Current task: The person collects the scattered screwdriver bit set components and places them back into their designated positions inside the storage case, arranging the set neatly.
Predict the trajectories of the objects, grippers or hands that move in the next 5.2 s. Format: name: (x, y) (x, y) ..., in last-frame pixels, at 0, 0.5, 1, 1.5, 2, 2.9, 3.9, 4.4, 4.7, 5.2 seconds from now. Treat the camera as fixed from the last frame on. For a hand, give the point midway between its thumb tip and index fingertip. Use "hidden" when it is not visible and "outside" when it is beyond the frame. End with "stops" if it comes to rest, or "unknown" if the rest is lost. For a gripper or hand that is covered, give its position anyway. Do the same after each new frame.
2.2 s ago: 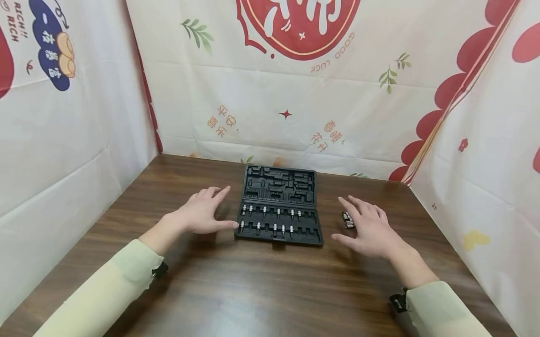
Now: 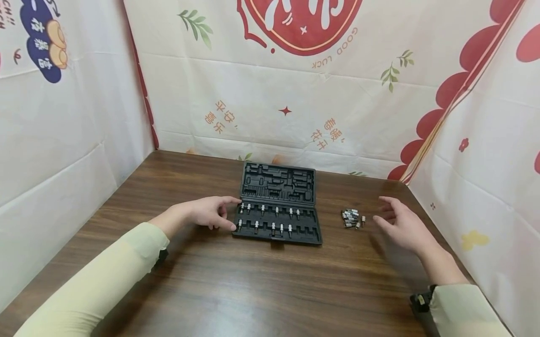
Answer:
silver socket screwdriver bit: (364, 220) (364, 220) (364, 220) (364, 220) (364, 220) (364, 220) (375, 213) (365, 210) (355, 204) (335, 199)
right hand: (384, 207) (388, 209) (381, 216) (375, 218) (375, 218) (372, 221) (381, 213) (373, 211) (362, 206) (343, 200)

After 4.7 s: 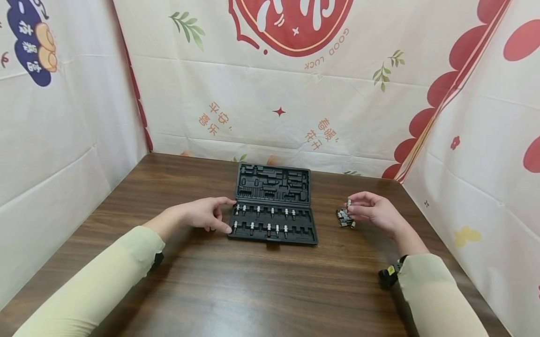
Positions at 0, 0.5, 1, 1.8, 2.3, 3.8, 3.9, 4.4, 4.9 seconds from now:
silver socket screwdriver bit: (349, 203) (330, 198) (315, 196) (296, 192) (287, 190) (257, 192) (257, 194) (255, 201) (252, 205)
right hand: (357, 205) (338, 199) (324, 196) (305, 192) (296, 190) (265, 193) (265, 195) (263, 200) (261, 205)

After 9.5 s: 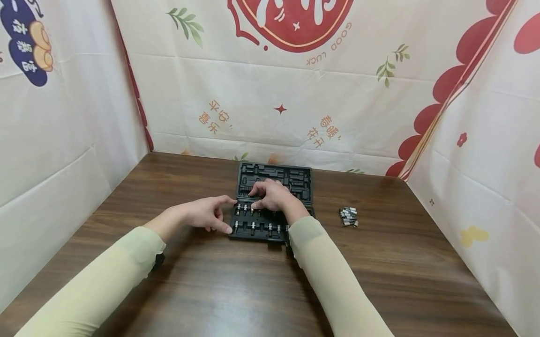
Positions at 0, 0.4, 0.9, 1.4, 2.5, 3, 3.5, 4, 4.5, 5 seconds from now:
right hand: (259, 201) (259, 202) (259, 201) (260, 199) (316, 198) (349, 203) (361, 210) (366, 225) (366, 229) (365, 222)

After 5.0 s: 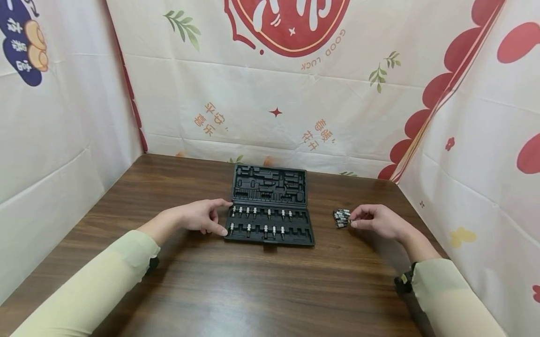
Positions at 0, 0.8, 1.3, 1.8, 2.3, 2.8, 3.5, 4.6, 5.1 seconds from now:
silver socket screwdriver bit: (349, 220) (327, 212) (318, 206) (317, 204) (306, 202) (288, 201) (273, 205) (263, 210) (263, 210)
right hand: (358, 223) (334, 212) (326, 207) (325, 206) (313, 203) (297, 201) (280, 205) (271, 210) (270, 212)

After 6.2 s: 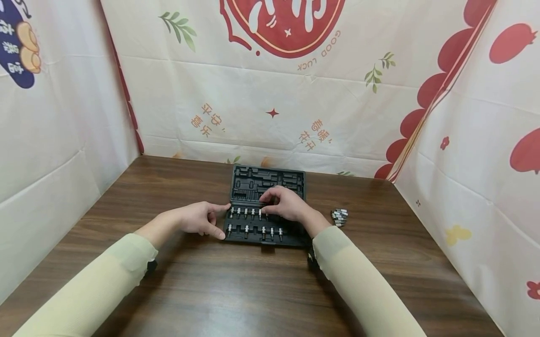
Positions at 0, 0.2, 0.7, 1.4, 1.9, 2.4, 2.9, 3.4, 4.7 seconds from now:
right hand: (269, 207) (268, 206) (267, 207) (268, 208) (267, 208) (267, 207) (267, 206) (271, 205) (309, 207)

